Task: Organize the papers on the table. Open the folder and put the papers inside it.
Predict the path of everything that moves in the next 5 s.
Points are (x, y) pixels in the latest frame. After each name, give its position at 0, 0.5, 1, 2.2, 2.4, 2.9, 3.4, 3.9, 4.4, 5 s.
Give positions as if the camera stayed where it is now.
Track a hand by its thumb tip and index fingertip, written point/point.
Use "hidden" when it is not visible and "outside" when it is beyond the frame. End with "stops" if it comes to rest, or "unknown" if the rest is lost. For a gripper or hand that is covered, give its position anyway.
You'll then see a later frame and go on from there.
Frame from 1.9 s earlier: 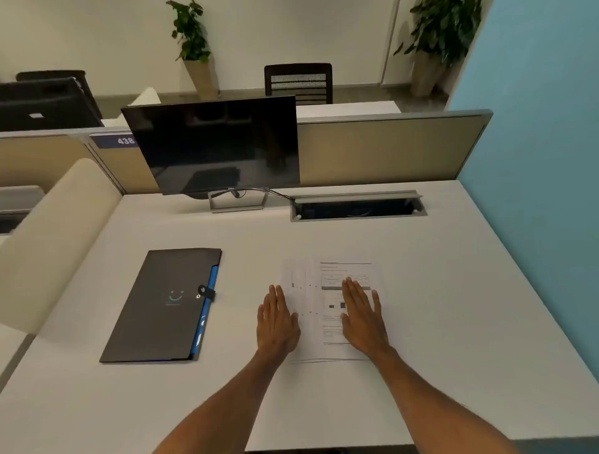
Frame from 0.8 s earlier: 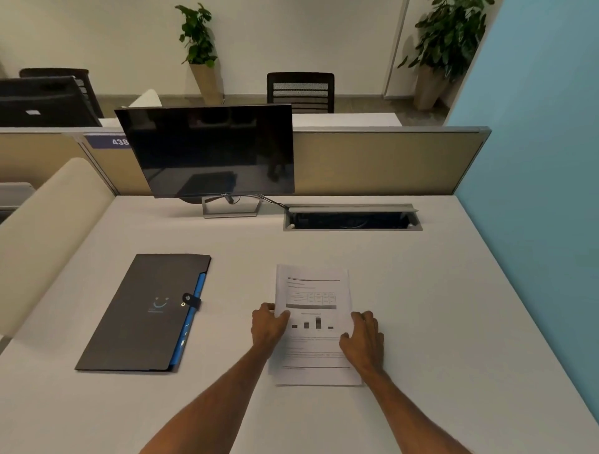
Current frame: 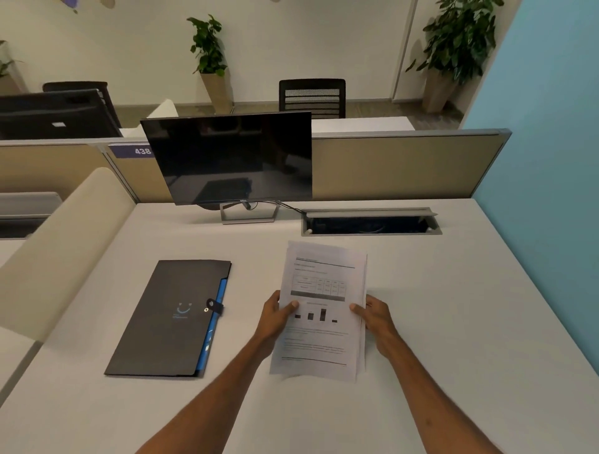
stack of printed white papers: (321, 310) (313, 279) (310, 282) (302, 321) (297, 323) (299, 325) (307, 331) (302, 330) (294, 330) (277, 304)
dark gray folder with blue pockets: (173, 315) (173, 315) (173, 315) (173, 315) (172, 316) (185, 309) (188, 307) (188, 301) (181, 291) (183, 295)
left hand: (298, 302)/(295, 295) (285, 283)/(273, 268) (283, 284)/(271, 265) (200, 322)/(194, 305) (200, 322)/(183, 309) (209, 326)/(198, 304) (190, 338)/(197, 304) (165, 318)/(171, 298) (137, 294)/(152, 266) (143, 289)/(158, 268)
right hand: (351, 304)/(351, 298) (342, 283)/(344, 270) (337, 289)/(342, 271) (337, 315)/(335, 322) (333, 318)/(331, 323) (335, 320)/(333, 324) (344, 330)/(345, 342) (337, 327)/(337, 335) (328, 326)/(326, 331) (316, 300)/(314, 302)

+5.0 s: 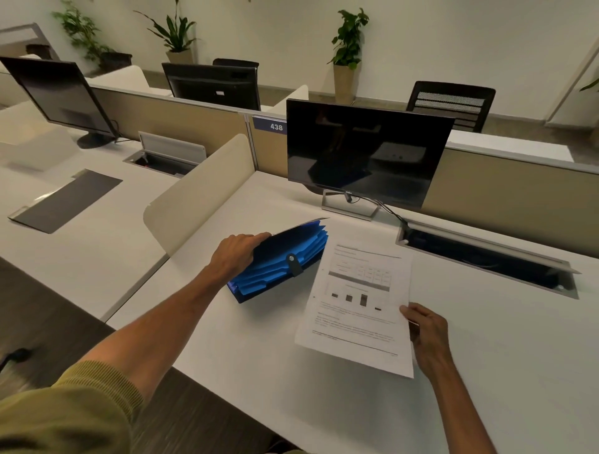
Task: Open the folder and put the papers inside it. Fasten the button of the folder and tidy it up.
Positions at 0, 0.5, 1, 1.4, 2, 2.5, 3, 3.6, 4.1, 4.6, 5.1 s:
stack of printed white papers: (358, 300) (315, 282) (310, 281) (310, 286) (302, 298) hidden hidden hidden hidden hidden hidden
dark gray folder with blue pockets: (277, 259) (270, 261) (280, 263) (285, 273) (285, 279) (295, 286) (305, 283) stops
left hand: (253, 243)/(267, 229) (257, 248)/(271, 234) (279, 267)/(285, 251) (290, 283)/(293, 266) (297, 293)/(298, 275) (316, 304)/(313, 295) (334, 305)/(325, 303) (318, 298)/(322, 280) (322, 304)/(330, 284) stops
right hand: (400, 311)/(397, 312) (359, 285)/(355, 284) (342, 293)/(335, 292) (320, 288)/(317, 291) (315, 285)/(313, 290) (349, 309)/(356, 300) (362, 294)/(366, 291) (340, 297)/(341, 287) (336, 301)/(338, 288) (334, 304)/(339, 290) (336, 306)/(339, 288)

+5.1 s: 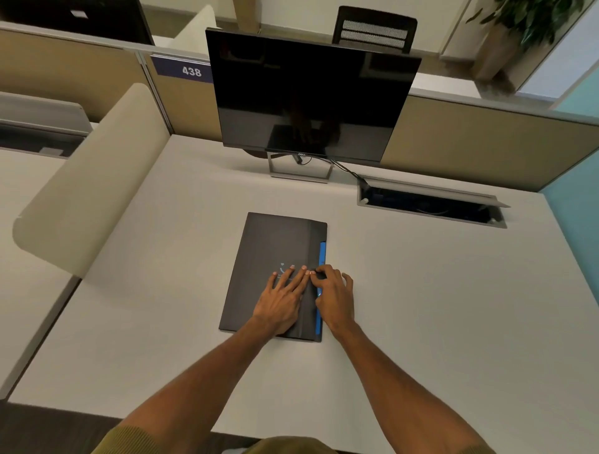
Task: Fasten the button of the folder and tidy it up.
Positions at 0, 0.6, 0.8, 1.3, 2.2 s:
dark gray folder with blue pockets: (277, 272) (282, 277) (276, 272) (230, 244) (205, 192)
left hand: (304, 297)/(307, 269) (275, 290)/(265, 265) (267, 290)/(257, 264) (219, 261)/(209, 236) (191, 206)/(187, 186)
right hand: (320, 290)/(318, 269) (309, 294)/(318, 270) (301, 290)/(311, 266) (254, 260)/(264, 235) (220, 208)/(231, 189)

